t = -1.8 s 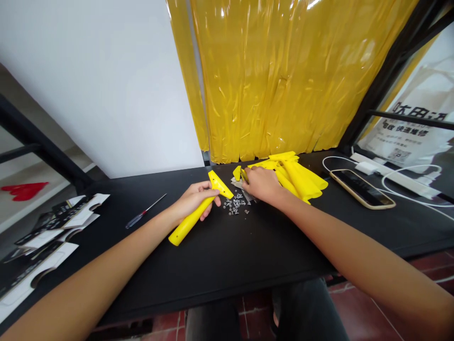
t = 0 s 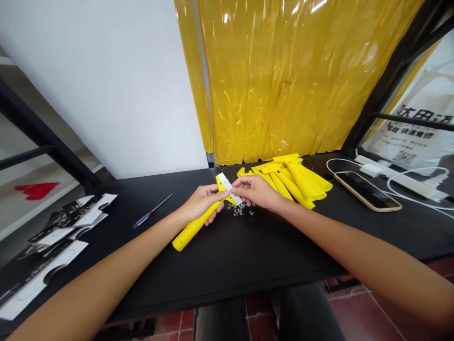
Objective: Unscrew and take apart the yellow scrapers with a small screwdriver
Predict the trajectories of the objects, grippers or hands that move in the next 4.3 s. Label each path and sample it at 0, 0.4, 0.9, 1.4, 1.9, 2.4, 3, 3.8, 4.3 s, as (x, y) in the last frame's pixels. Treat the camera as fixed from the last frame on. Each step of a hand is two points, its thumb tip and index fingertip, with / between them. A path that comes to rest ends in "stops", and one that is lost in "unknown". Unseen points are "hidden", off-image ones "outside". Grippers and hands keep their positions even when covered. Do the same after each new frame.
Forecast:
small yellow clamp plate: hidden hidden (243, 186) (245, 187) (244, 182) (227, 193) (226, 196) (226, 198) (240, 180)
left hand: (231, 192)/(231, 195) (234, 197)/(227, 206) (231, 197)/(227, 207) (230, 197)/(227, 208) (229, 196)/(227, 207) (228, 197)/(225, 206) (224, 193)/(224, 204) (232, 203)/(226, 209) (230, 202)/(223, 209)
right hand: (231, 192)/(232, 193) (228, 196)/(231, 197) (246, 178)/(245, 181) (249, 187)/(239, 184) (249, 178)/(245, 179) (230, 194)/(229, 186) (229, 198)/(226, 192) (226, 200)/(230, 195) (237, 179)/(244, 179)

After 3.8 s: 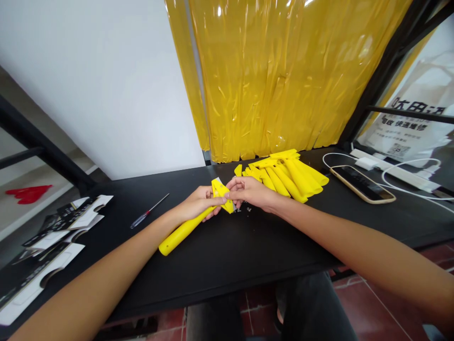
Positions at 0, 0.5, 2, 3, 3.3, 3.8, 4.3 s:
small yellow clamp plate: (223, 195) (237, 177) (230, 187) (224, 197) (222, 194) stops
right hand: (223, 197)/(227, 192) (233, 175)/(240, 175) (229, 186)/(224, 178) (220, 195)/(224, 192) (237, 169)/(235, 173) (241, 187)/(233, 187) (236, 190)/(237, 192)

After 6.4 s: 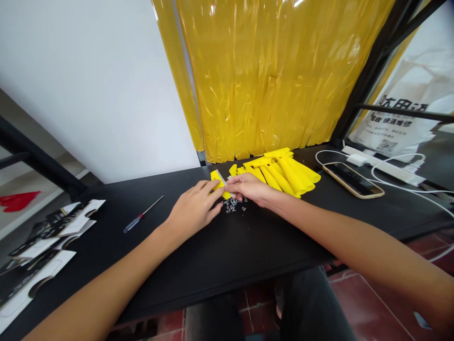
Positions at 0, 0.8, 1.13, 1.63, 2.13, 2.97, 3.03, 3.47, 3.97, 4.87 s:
yellow scraper handle: (201, 201) (188, 209) (185, 201) (189, 203) (200, 215) (202, 220) (202, 219) (197, 220) (192, 221) (201, 216)
metal scraper blade: (223, 181) (211, 174) (199, 170) (209, 172) (225, 181) hidden hidden hidden hidden hidden
small yellow clamp plate: (219, 184) (209, 178) hidden hidden hidden hidden hidden hidden hidden hidden
small screwdriver: (142, 215) (142, 215) (142, 215) (142, 215) (142, 215) (142, 215) (142, 215) (139, 217) (169, 200) (222, 171)
left hand: (220, 201)/(225, 190) (210, 183)/(204, 183) (197, 176)/(194, 175) (204, 178)/(201, 178) (220, 189)/(218, 189) (225, 195)/(223, 194) (224, 194)/(222, 194) unknown
right hand: (223, 189)/(225, 190) (240, 187)/(239, 191) (237, 204)/(240, 204) (249, 199)/(249, 204) (228, 187)/(228, 189) (223, 190)/(226, 190) (223, 188)/(227, 189) (149, 214)/(154, 220) unknown

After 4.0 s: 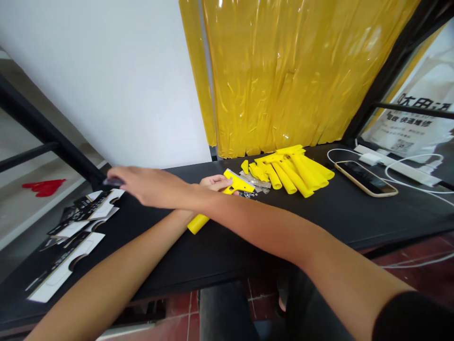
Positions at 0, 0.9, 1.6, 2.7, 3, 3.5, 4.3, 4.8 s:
yellow scraper handle: (209, 210) (217, 206) (216, 206) (217, 202) stops
small screwdriver: (191, 189) (242, 164) (242, 166) (245, 163) (251, 161) (251, 161) (247, 167) (246, 165)

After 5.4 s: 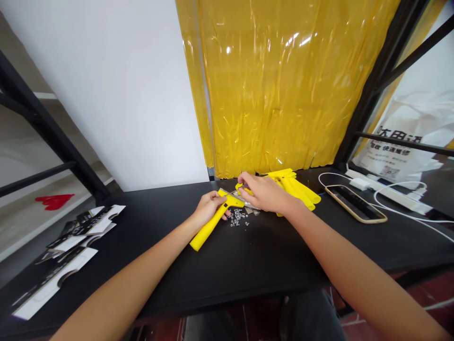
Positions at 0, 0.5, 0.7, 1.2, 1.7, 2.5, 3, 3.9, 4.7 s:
yellow scraper handle: (212, 223) (212, 223) (213, 221) (213, 222) (213, 221) (212, 220) (213, 221) (212, 213) (208, 213)
small screwdriver: (240, 188) (236, 189) (237, 189) (236, 189) (235, 189) (235, 188) (236, 189) (237, 186) (247, 182)
left hand: (230, 197)/(224, 198) (229, 196)/(224, 198) (229, 195)/(223, 197) (228, 195)/(224, 196) (228, 194)/(224, 196) (227, 195)/(224, 196) (229, 198)/(224, 198) (225, 194)/(221, 193) (223, 190)/(221, 186)

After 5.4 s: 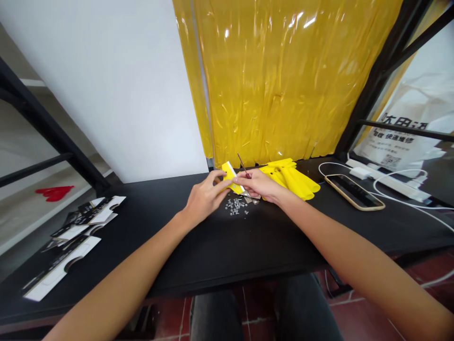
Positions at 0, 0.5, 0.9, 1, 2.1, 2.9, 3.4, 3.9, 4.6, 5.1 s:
yellow scraper handle: (216, 186) (201, 205) (197, 206) (196, 208) (206, 218) (204, 219) (207, 199) (194, 193) (194, 205) (203, 214)
metal scraper blade: (236, 175) (227, 182) (214, 181) (216, 182) (235, 190) (235, 191) (240, 190) (224, 180) (211, 176) (221, 182)
small yellow clamp plate: (232, 177) (224, 185) (211, 184) (213, 185) (231, 192) (231, 195) (235, 191) (219, 182) hidden hidden
small screwdriver: (244, 168) (237, 182) (227, 194) (228, 195) (233, 191) (235, 175) (240, 171) (244, 166) (238, 194) (236, 181)
left hand: (229, 194)/(230, 182) (224, 184)/(219, 193) (215, 181)/(213, 188) (216, 182)/(212, 190) (234, 192)/(231, 198) (232, 196)/(228, 201) (224, 200)/(231, 178) (214, 189)/(221, 178) (215, 186)/(218, 185) (227, 194)/(229, 195)
right hand: (231, 179)/(238, 185) (238, 177)/(235, 185) (229, 195)/(228, 194) (229, 196)/(228, 195) (229, 187)/(224, 189) (224, 190)/(231, 185) (230, 183)/(243, 183) (238, 170)/(242, 180) (240, 197)/(240, 199) (227, 189)/(232, 191)

